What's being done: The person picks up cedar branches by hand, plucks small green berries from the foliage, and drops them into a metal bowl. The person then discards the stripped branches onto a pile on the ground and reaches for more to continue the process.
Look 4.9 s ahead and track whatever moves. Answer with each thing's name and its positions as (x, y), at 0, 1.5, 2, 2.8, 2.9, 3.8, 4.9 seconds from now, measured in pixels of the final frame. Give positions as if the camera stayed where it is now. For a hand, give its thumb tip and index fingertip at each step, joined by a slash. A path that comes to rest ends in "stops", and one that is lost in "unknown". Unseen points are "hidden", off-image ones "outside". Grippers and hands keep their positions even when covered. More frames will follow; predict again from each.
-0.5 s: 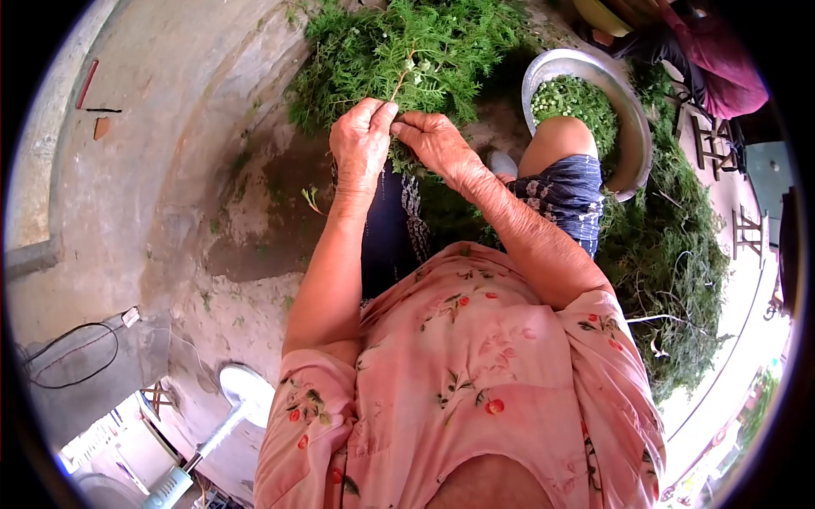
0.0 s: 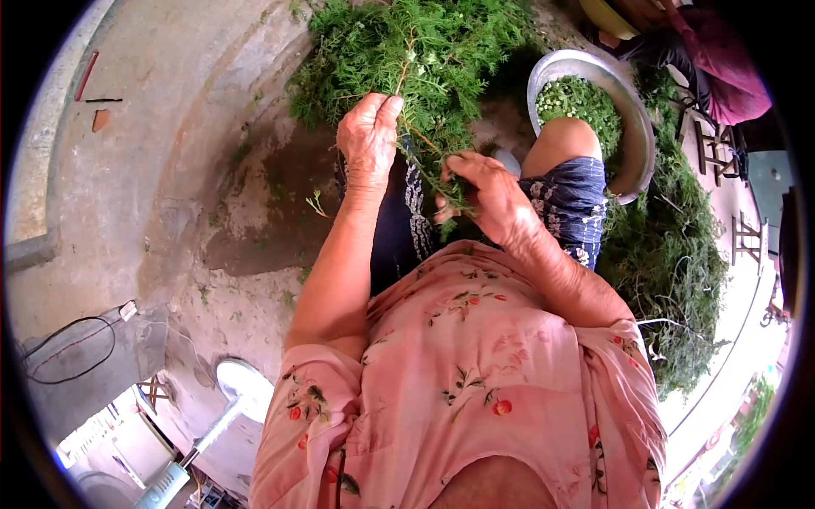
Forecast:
cedar branch: (400, 108) (387, 96) (387, 84) (397, 93) (401, 97) (423, 124) (420, 104)
handful of cedar sprigs: hidden (443, 209) (609, 132) (615, 97) (561, 75) (455, 153) (615, 114)
left hand: (396, 99)/(391, 106) (389, 90)/(389, 98) (387, 90)/(386, 89) (391, 102)/(392, 95) (394, 107)/(395, 99) (409, 122)/(405, 125) (414, 109)/(407, 101)
right hand: (454, 157)/(446, 172) (429, 165)/(430, 189) (619, 111)/(610, 112) (615, 97)/(610, 88) (564, 75)/(556, 69) (439, 122)/(436, 135) (631, 99)/(621, 98)

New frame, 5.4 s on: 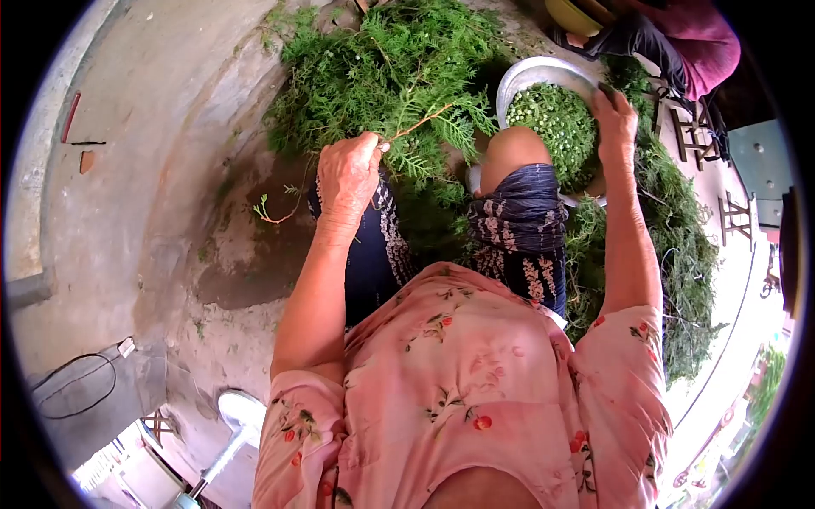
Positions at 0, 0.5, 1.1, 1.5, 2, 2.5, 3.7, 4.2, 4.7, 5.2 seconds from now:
cedar branch: (385, 144) (371, 158) (379, 139) (368, 139) (347, 146) (353, 148) (352, 148) (351, 146) (336, 142) (344, 148)
handful of cedar sprigs: (606, 93) (410, 141) (406, 142) (424, 150) (451, 162) hidden (395, 205) (433, 246) (452, 171) (386, 181)
left hand: (379, 147)/(374, 147) (369, 160)/(369, 133) (390, 129)/(376, 138) (372, 122)/(363, 136) (338, 111)/(344, 125) (347, 111)/(344, 138) (328, 110)/(330, 125) (341, 111)/(345, 124) (318, 105)/(322, 119) (331, 101)/(337, 115)
right hand: (599, 99)/(598, 92) (405, 154)/(402, 141) (395, 152)/(407, 153) (390, 166)/(401, 164) (444, 155)/(433, 155) (374, 182)/(393, 175) (380, 181)/(375, 182) (419, 206)/(426, 236) (446, 159)/(436, 159) (365, 189)/(368, 195)

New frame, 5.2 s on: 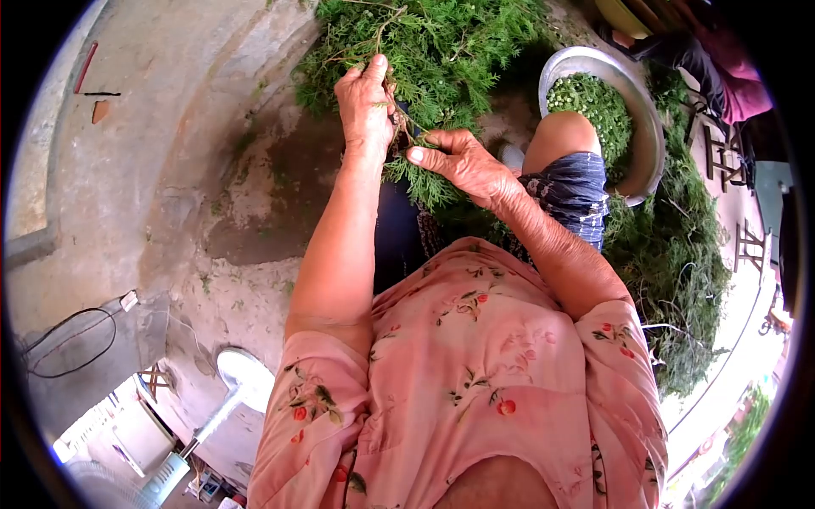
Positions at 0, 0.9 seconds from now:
cedar branch: (391, 104) (427, 93)
handful of cedar sprigs: (433, 145) (486, 195)
left hand: (381, 54)/(385, 69) (398, 55)/(404, 66)
right hand: (411, 151)/(410, 158) (482, 159)/(473, 182)

